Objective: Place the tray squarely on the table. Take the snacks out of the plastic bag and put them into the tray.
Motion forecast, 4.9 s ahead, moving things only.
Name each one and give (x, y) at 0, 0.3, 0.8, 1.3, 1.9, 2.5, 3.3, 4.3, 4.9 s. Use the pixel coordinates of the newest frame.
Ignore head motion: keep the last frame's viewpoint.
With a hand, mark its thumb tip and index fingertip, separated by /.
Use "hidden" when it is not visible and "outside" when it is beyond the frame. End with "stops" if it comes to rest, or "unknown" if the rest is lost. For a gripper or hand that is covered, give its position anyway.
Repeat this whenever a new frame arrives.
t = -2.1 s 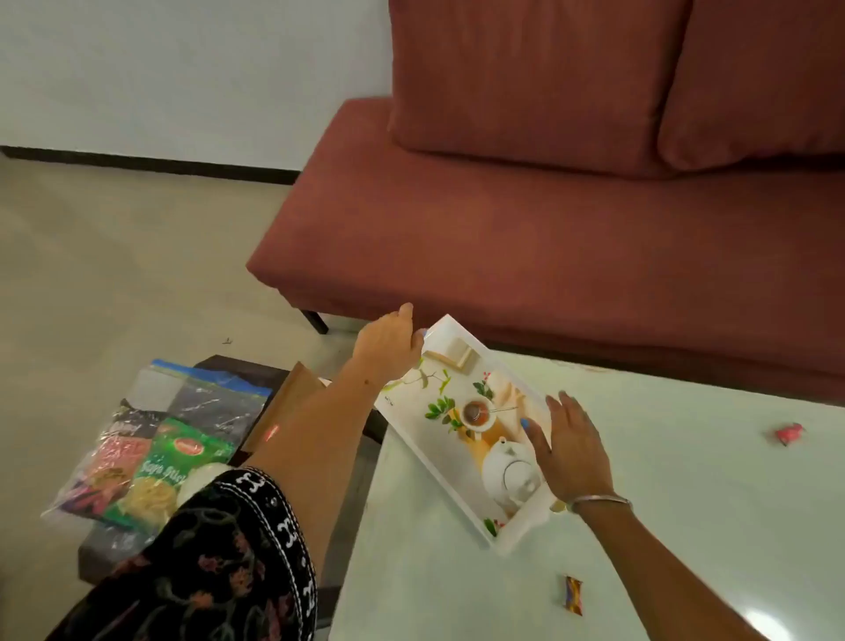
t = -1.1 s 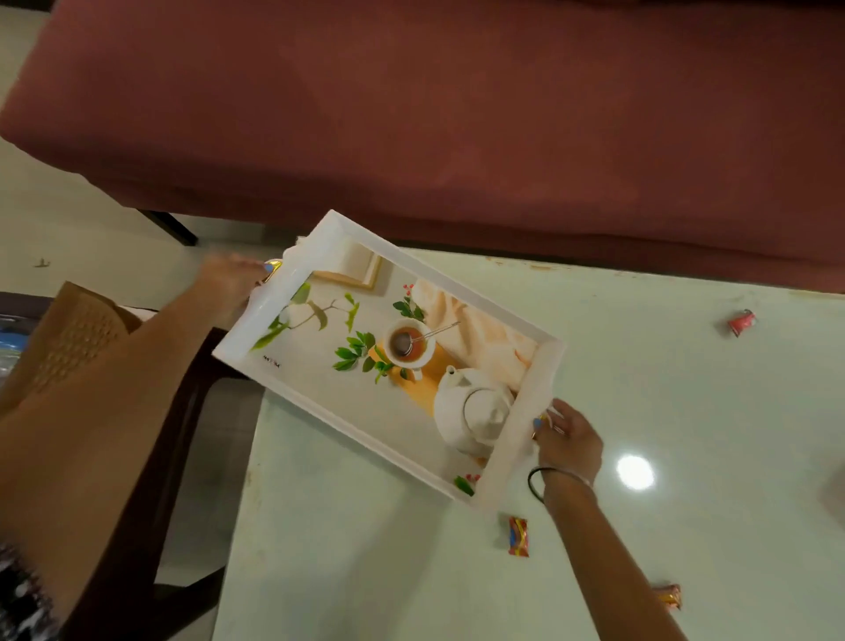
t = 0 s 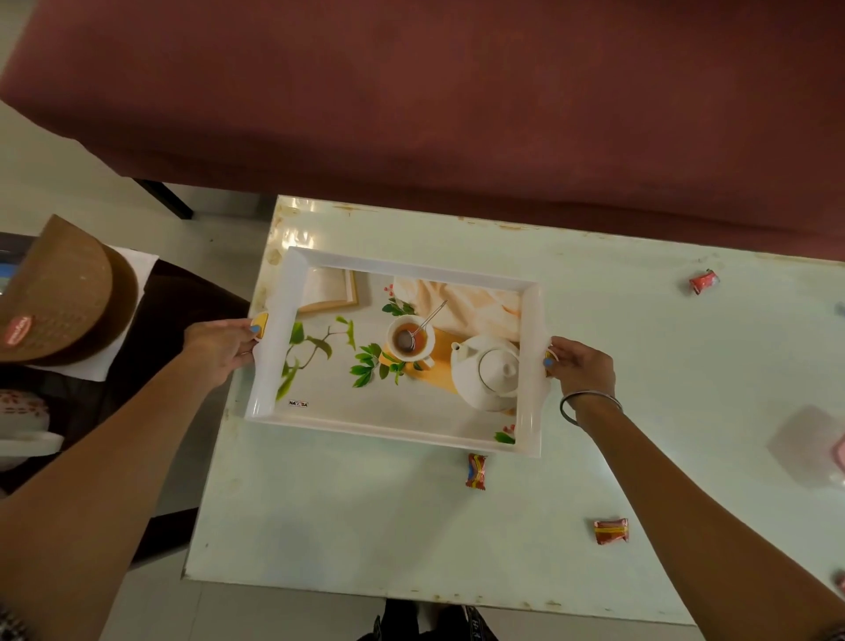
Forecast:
clear zip bag with blue seal: (7, 280) (7, 280) (7, 280) (7, 280) outside outside (280, 247) (320, 375) (337, 391)
black and orange chips packet: outside outside outside outside outside outside hidden hidden (232, 471)
green Soya Sticks packet: outside outside outside outside outside outside (300, 385) hidden hidden
left hand: (263, 328)/(259, 326) (256, 329)/(237, 321) (27, 402)/outside outside outside outside (196, 191)/(210, 212) (258, 328)/(280, 351) (208, 369)/(198, 376)
right hand: (545, 366)/(551, 344) (549, 357)/(556, 335) (402, 295)/(423, 247) outside outside outside (235, 187)/(226, 220) (287, 337)/(288, 393) (414, 353)/(411, 357)

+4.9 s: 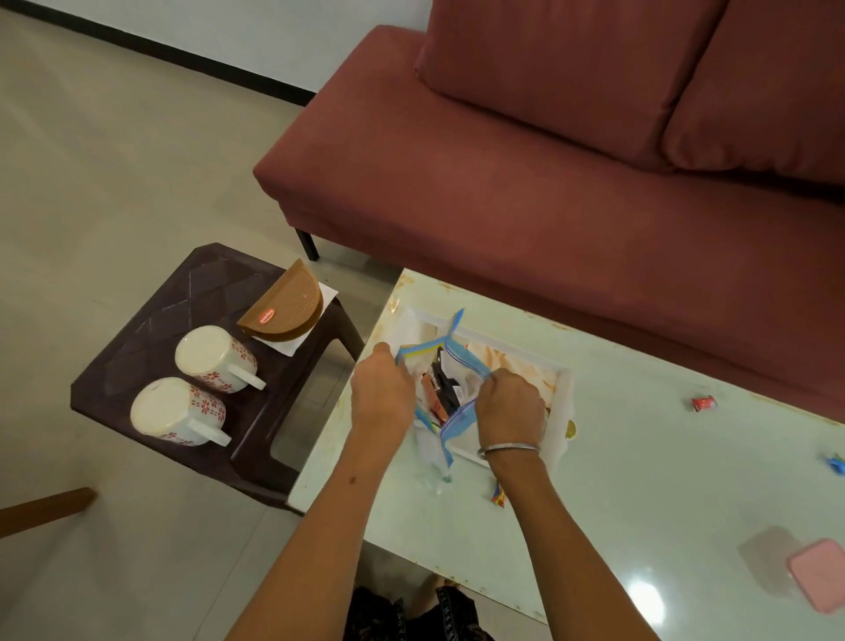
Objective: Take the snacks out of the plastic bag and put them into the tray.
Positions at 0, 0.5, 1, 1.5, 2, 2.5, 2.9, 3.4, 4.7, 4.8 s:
clear zip bag with blue seal: (440, 394) (486, 402) (504, 470) (440, 409) (467, 413) (477, 424) (508, 448) (450, 408) (504, 452) (484, 443)
black and orange chips packet: (440, 390) (465, 384) (459, 414) (545, 377) (550, 430) (559, 453) stops
green Soya Sticks packet: hidden (438, 421) (420, 417) (405, 413) (430, 423) (439, 424) (452, 431) (616, 359) (556, 391) (556, 391)
left hand: (403, 357)/(392, 360) (439, 386)/(444, 358) (450, 420)/(449, 386) (401, 394)/(399, 368) (418, 396)/(417, 368) (442, 400)/(433, 362) (466, 420)/(455, 370) (413, 388)/(411, 359) (453, 386)/(469, 399) (503, 426)/(495, 412)
right hand: (497, 378)/(491, 382) (549, 381)/(543, 374) (450, 423)/(472, 426) (636, 357)/(636, 342) (592, 460)/(572, 446) (508, 392)/(502, 397) (451, 423)/(461, 428) (657, 338)/(682, 326) (524, 422)/(488, 421) (496, 432)/(477, 419)

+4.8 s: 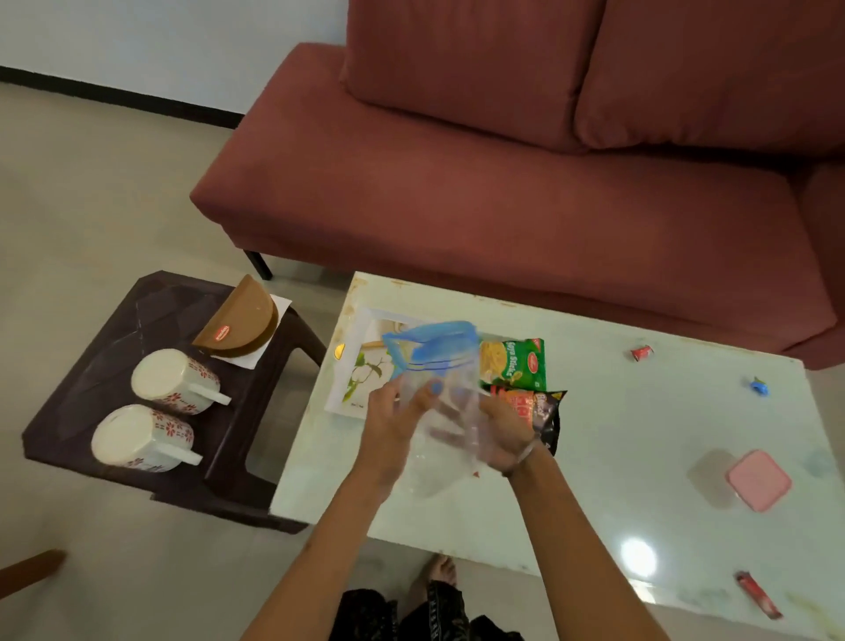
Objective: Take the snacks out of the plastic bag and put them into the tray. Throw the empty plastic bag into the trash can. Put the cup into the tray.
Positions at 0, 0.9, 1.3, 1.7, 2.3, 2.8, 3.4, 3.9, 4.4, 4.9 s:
clear zip bag with blue seal: (436, 403) (799, 621) outside outside outside (826, 575) outside hidden hidden hidden
left hand: (444, 379)/(442, 374) (768, 628)/(799, 596) outside outside outside outside outside (832, 524)/(765, 487) (553, 639)/(483, 595) (311, 532)/(264, 529)
right hand: (447, 394)/(431, 388) outside/(811, 594) outside outside outside outside/(820, 565) outside outside (732, 533)/(703, 503) (434, 437)/(421, 418)

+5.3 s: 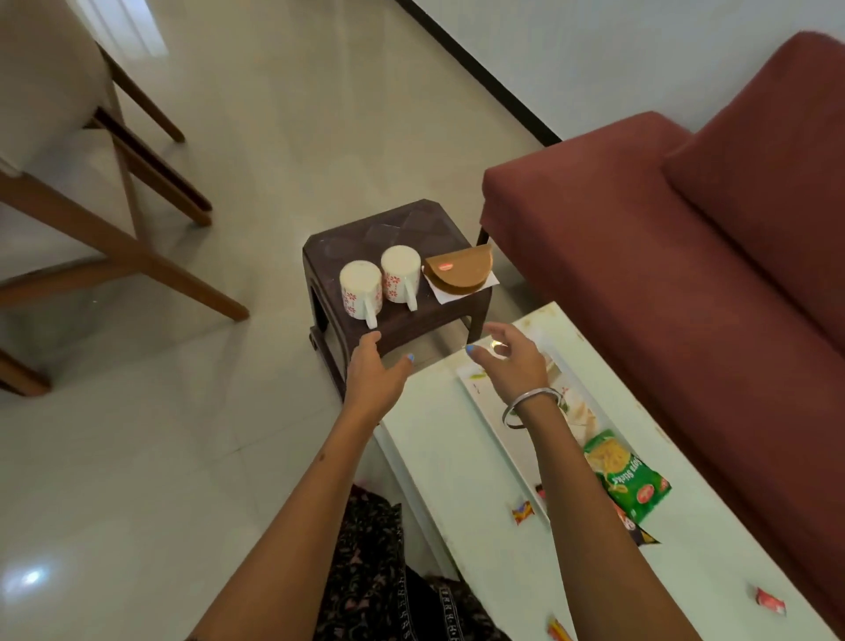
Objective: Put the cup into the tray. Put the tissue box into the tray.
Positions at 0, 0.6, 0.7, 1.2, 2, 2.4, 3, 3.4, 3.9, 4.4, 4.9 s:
white floral mug: (360, 289) (360, 289) (368, 294) (371, 298) (458, 360) (531, 413) (542, 429) (544, 428) (535, 425) stops
white floral mug: (401, 274) (401, 274) (400, 273) (399, 279) (497, 345) (563, 394) (561, 408) (561, 408) (572, 412) stops
left hand: (409, 349)/(379, 328) (367, 304)/(361, 252) (365, 304)/(367, 253) (363, 298)/(371, 262) (473, 385)/(467, 340) (540, 435)/(538, 383) (539, 444)/(543, 400) (543, 451)/(539, 393) (477, 362)/(466, 336) (444, 278)/(447, 256) (450, 275)/(459, 246)
right hand: (465, 341)/(479, 321) (393, 282)/(401, 248) (393, 284)/(397, 248) (391, 285)/(390, 250) (502, 368)/(502, 316) (569, 415)/(562, 367) (568, 425)/(560, 383) (572, 432)/(563, 379) (527, 376)/(548, 356) (465, 275)/(478, 287) (462, 263)/(465, 268)

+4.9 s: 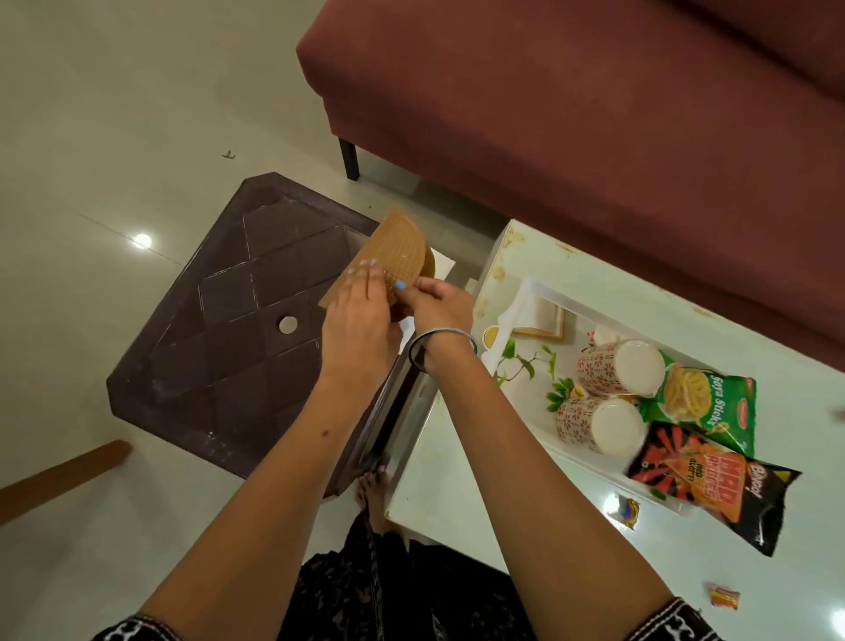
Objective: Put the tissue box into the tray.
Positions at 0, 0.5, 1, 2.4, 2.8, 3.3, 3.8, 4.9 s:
brown semicircular tissue holder: (385, 264) (435, 274) (535, 352) (530, 366) stops
white paper tissue: (438, 268) (438, 268) (438, 268) (438, 268) (406, 277) (511, 332) (572, 367) (543, 374)
left hand: (391, 315)/(372, 259) (416, 304)/(408, 272) (527, 374)/(520, 351) (390, 289)/(369, 274) (386, 300)/(345, 286) (466, 357)/(471, 345) (535, 395)/(538, 385) (510, 402)/(502, 396)
right hand: (397, 287)/(404, 285) (448, 276)/(480, 258) (541, 363)/(554, 349) (417, 310)/(434, 314) (396, 311)/(411, 320) (503, 374)/(513, 364) (546, 414)/(554, 385) (534, 417)/(541, 418)

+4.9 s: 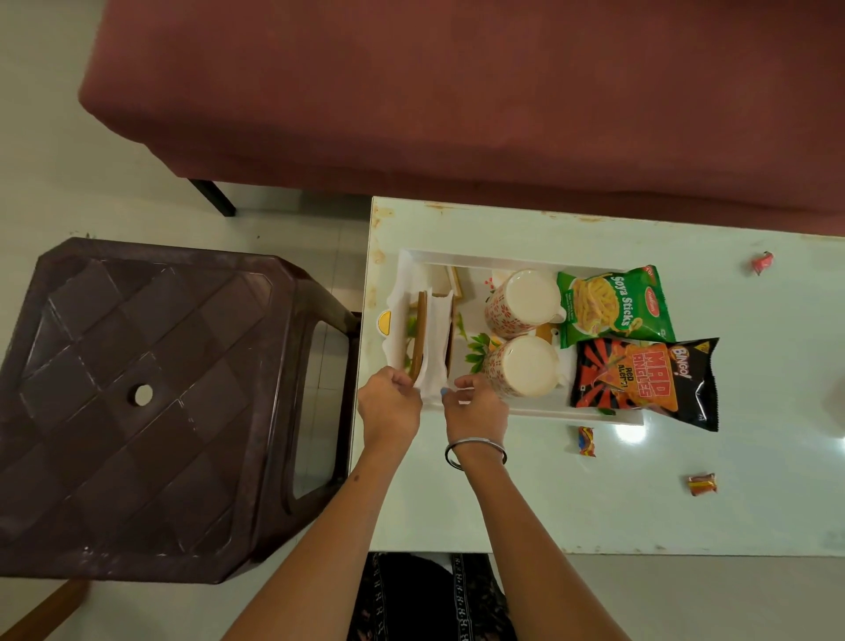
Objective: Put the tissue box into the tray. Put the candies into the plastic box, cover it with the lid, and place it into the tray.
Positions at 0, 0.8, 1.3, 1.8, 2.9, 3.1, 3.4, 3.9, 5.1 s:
white tray with tea print: (512, 338) (512, 338) (503, 340) (500, 339) (588, 343) (635, 351) (670, 358) (678, 363) (814, 389)
black and orange chips packet: (646, 378) (646, 378) (646, 378) (644, 380) (747, 391) (797, 396) (824, 400) (816, 405) outside
green Soya Sticks packet: (614, 307) (614, 307) (614, 307) (619, 307) (716, 312) (763, 316) (793, 325) (789, 332) outside
white floral mug: (524, 365) (524, 365) (524, 365) (521, 365) (611, 370) (661, 376) (693, 386) (692, 388) (807, 410)
white floral mug: (524, 301) (524, 301) (524, 301) (525, 300) (617, 301) (668, 308) (702, 320) (704, 325) (821, 349)
brown semicircular tissue holder: (430, 337) (430, 337) (430, 337) (439, 343) (535, 345) (593, 355) (642, 367) (652, 372) (776, 395)
white paper tissue: (434, 341) (435, 345) (435, 345) (439, 348) (538, 347) (598, 357) (646, 371) (655, 375) (771, 399)
left hand: (417, 382)/(408, 379) (404, 344)/(388, 342) (385, 335)/(364, 330) (391, 334)/(379, 328) (470, 340)/(457, 329) (512, 349)/(507, 339) (546, 358)/(550, 352) (547, 356)/(558, 352) outside
right hand: (448, 387)/(458, 384) (756, 391)/(750, 386) (682, 374)/(669, 372) (659, 352)/(642, 362) (756, 360)/(744, 370) (793, 363)/(788, 374) (812, 367)/(804, 376) (801, 371)/(783, 378) outside

